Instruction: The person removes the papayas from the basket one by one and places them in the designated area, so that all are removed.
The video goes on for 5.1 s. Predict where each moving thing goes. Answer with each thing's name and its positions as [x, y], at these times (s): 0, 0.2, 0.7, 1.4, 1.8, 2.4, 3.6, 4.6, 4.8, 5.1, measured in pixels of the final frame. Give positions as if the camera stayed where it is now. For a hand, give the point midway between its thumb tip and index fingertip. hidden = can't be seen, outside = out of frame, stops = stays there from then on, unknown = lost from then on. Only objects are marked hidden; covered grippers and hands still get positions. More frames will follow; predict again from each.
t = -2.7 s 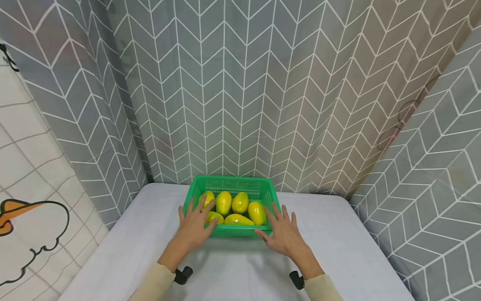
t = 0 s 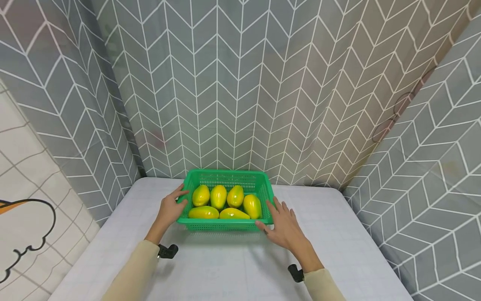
green plastic basket: [225, 200] [226, 201] [224, 204] [225, 209] [225, 210] [224, 213] [224, 219] [221, 222] [219, 224] [216, 225]
yellow papaya: [253, 206] [253, 206] [253, 206] [253, 206] [252, 216] [252, 221] [254, 229] [253, 212] [256, 204] [265, 198]
left hand: [183, 196] [183, 198] [181, 204] [179, 210] [178, 211] [177, 215] [175, 222] [169, 224] [166, 224] [162, 225]

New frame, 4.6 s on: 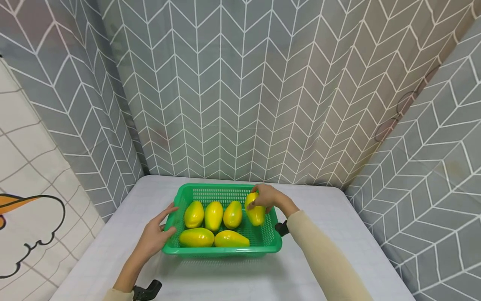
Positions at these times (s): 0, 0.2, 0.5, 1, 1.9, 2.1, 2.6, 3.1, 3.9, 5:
green plastic basket: [223, 220] [222, 221] [218, 222] [213, 224] stops
yellow papaya: [255, 209] [259, 202] [267, 195] [275, 199] [279, 211] [278, 215] stops
left hand: [172, 221] [170, 221] [166, 221] [160, 223] stops
right hand: [248, 201] [253, 193] [263, 187] [270, 191] [273, 204] [274, 207] [274, 211] [274, 210] [276, 208] [262, 185]

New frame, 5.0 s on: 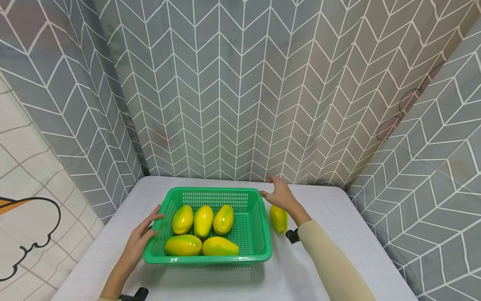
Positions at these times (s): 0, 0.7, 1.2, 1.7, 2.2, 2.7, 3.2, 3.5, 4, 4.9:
right hand: [263, 186] [252, 182] unknown

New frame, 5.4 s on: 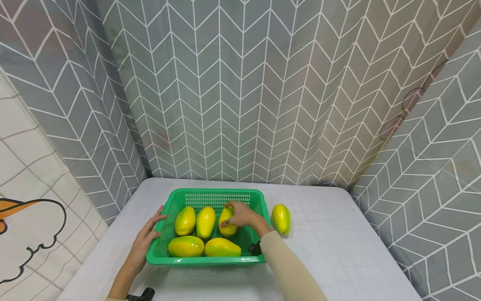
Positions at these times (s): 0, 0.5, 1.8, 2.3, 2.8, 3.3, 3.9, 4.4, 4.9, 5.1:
yellow papaya: [228, 222] [230, 217] [243, 204] [253, 199] [265, 196] [285, 198] [297, 205] [299, 211] [299, 219] [299, 221]
right hand: [220, 218] [222, 213] [236, 198] [247, 194] [261, 191] [281, 193] [293, 201] [295, 208] [295, 215] [295, 217]

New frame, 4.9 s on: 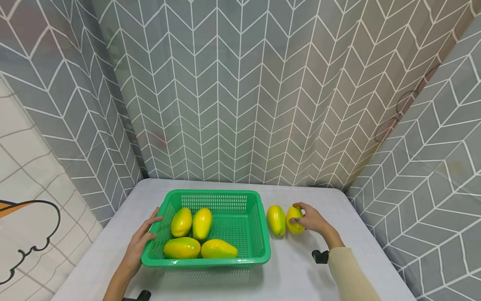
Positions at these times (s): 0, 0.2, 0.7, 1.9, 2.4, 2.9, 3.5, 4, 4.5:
right hand: [291, 216] [292, 218] [291, 219] [280, 200] [256, 193] [236, 197] [223, 206] [217, 214] [213, 226]

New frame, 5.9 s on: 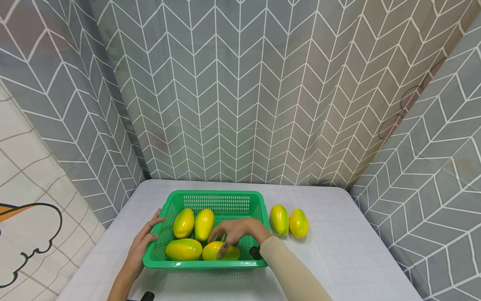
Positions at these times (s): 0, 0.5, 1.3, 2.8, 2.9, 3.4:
yellow papaya: [221, 251] [221, 252] [221, 242] [266, 204] [269, 204] [290, 203]
right hand: [210, 253] [210, 253] [212, 240] [264, 195] [268, 195] [290, 194]

